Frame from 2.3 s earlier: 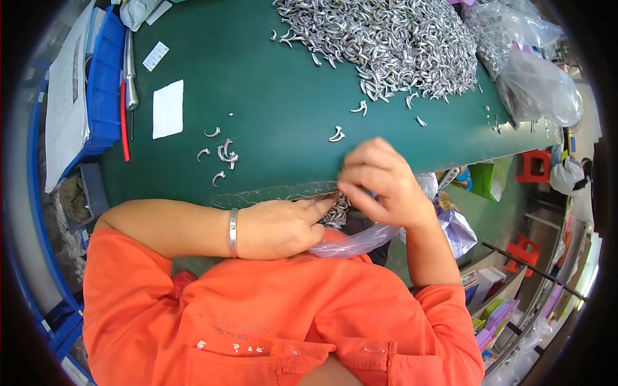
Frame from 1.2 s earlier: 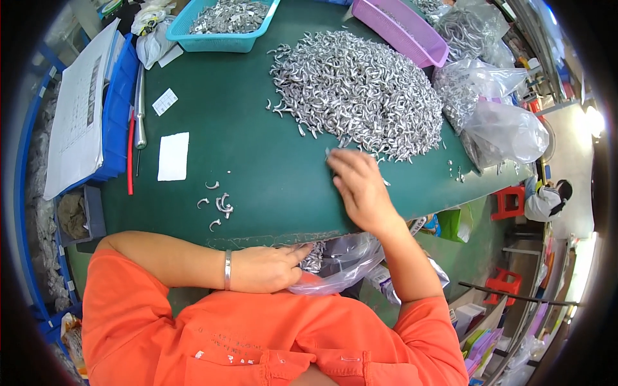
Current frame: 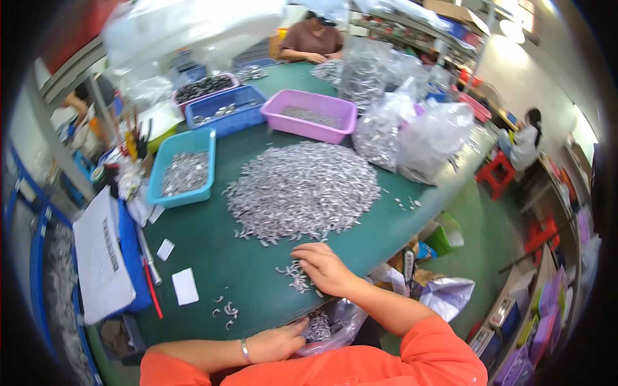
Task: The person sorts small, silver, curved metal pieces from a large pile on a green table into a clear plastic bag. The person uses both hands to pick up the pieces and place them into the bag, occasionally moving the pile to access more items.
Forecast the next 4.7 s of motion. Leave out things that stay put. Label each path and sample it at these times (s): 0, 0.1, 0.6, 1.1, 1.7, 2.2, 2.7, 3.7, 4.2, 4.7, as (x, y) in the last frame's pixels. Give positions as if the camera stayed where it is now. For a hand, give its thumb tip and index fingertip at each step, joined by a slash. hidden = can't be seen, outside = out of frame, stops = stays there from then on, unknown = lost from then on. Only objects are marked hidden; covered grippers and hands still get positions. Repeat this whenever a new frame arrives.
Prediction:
handful of curved silver metal pieces: (298, 276) (299, 274) (284, 271) (291, 271) stops
left hand: (297, 350)/(297, 343) (299, 350)/(297, 342) (309, 345)/(305, 341) (304, 348)/(303, 342) (300, 351)/(299, 346) stops
right hand: (300, 264)/(292, 252) (298, 282)/(294, 255) (296, 273)/(290, 265) (357, 335)/(358, 328) (334, 280)/(320, 277) (326, 295)/(319, 289) (335, 279)/(321, 273) (313, 262)/(314, 262) (333, 282)/(331, 279) (328, 316)/(322, 310)

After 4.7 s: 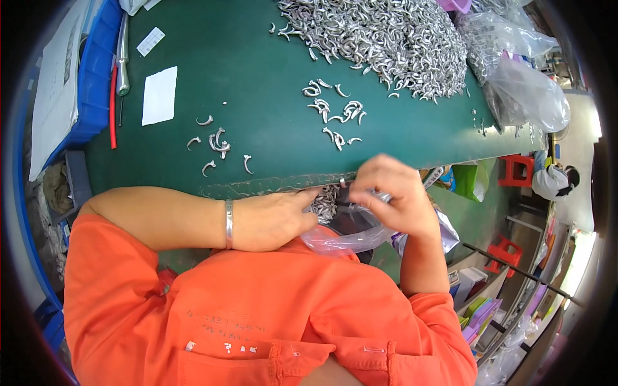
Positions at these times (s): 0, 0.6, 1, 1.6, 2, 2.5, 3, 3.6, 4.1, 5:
right hand: (355, 200)/(352, 189) (353, 179)/(346, 167) (347, 187)/(330, 179) (356, 152)/(355, 142) (343, 177)/(345, 166) (359, 183)/(359, 176) (366, 147)/(367, 139) (354, 171)/(352, 164) (270, 152)/(250, 144) (336, 145)/(330, 125)

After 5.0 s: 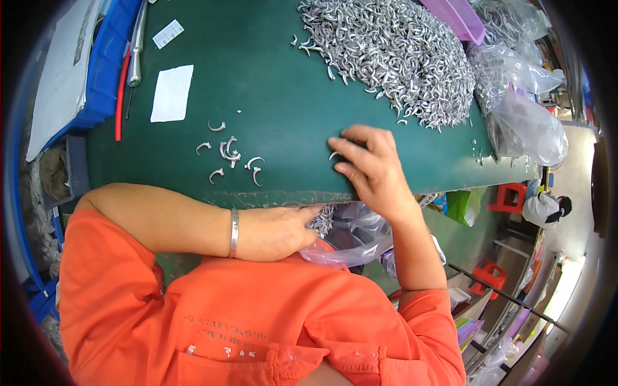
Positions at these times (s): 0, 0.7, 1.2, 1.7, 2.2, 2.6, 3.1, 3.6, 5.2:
clear plastic bag: (348, 235) (356, 232) (348, 233) (338, 234) (335, 233) (336, 234) (336, 225) stops
handful of curved silver metal pieces: hidden (338, 63) (367, 141) stops
left hand: (300, 249)/(304, 237) (301, 251)/(307, 237) (289, 249)/(292, 241) (286, 247)/(295, 237) (284, 246)/(296, 235) (287, 249)/(294, 236) (330, 180)/(336, 176) (338, 199)/(350, 190) (275, 143)/(282, 137)
right hand: (341, 163)/(338, 143) (330, 99)/(315, 73) (401, 168)/(398, 145) (371, 181)/(376, 170) (357, 176)/(363, 169) (368, 192)/(369, 181) (358, 189)/(361, 178) (363, 198)/(364, 189) (381, 164)/(380, 151)

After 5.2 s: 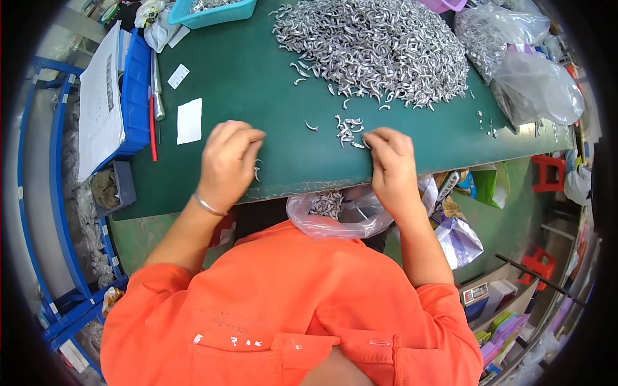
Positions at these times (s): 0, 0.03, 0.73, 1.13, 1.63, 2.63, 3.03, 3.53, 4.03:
curved silver metal piece: (261, 138) (253, 141) (242, 137) (242, 137) (242, 137) (242, 137) (242, 137) (242, 137) (240, 148)
left hand: (271, 147)/(273, 142) (259, 146)/(259, 140) (327, 162)/(326, 149) (324, 157)/(325, 151) (305, 138)/(316, 125) (317, 145)/(328, 127) (318, 141)/(322, 132) (223, 154)/(224, 143) (244, 185)/(236, 141)
right hand: (374, 152)/(368, 139) (374, 152)/(368, 139) (356, 161)/(355, 152) (365, 152)/(366, 147) (362, 161)/(361, 154) (358, 126)/(361, 124) (365, 123)/(368, 120) (270, 130)/(261, 123) (265, 169)/(255, 148)

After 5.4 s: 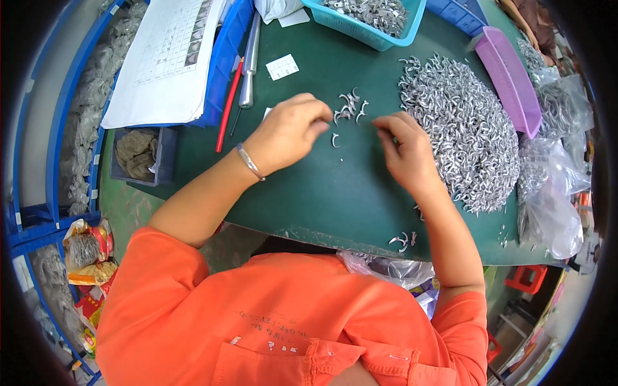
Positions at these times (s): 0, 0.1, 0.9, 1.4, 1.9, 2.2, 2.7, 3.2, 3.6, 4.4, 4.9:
small bunch of curved silver metal pieces: (349, 108) (349, 108) (349, 108) (349, 108) (349, 108) (349, 108) (349, 108) (334, 143) (320, 124) stops
left hand: (323, 128)/(326, 120) (329, 135)/(332, 127) (318, 127)/(324, 121) (336, 109)/(337, 104) (344, 116)/(345, 110) (325, 134)/(324, 130) (329, 116)/(331, 112) (320, 152)/(327, 113) (364, 179)/(367, 169) (385, 227)/(390, 226) (376, 238)/(388, 229)
right hand: (381, 133)/(374, 119) (374, 134)/(366, 119) (351, 125)/(350, 118) (361, 141)/(367, 129) (360, 138)/(361, 133) (367, 125)/(369, 123) (360, 126)/(360, 122) (361, 117)/(357, 107) (429, 217)/(422, 207) (396, 259)/(401, 256) (411, 247)/(418, 245)

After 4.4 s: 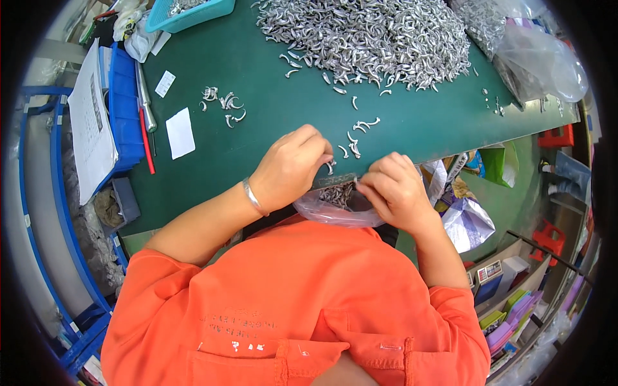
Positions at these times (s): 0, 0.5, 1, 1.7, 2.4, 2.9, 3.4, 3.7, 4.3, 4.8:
left hand: (325, 157)/(327, 154) (324, 174)/(328, 158) (337, 167)/(341, 159) (292, 84)/(302, 67) (348, 142)/(354, 130) (328, 160)/(334, 152) (349, 188)/(360, 178) (354, 152)/(363, 139) (344, 160)/(350, 149) (341, 146)/(350, 132)
right hand: (362, 186)/(364, 179) (375, 165)/(377, 159) (360, 162)/(360, 152) (362, 123)/(345, 104) (380, 154)/(383, 143) (371, 177)/(376, 171) (378, 182)/(377, 174) (371, 172)/(367, 159) (372, 165)/(371, 155) (377, 146)/(365, 126)

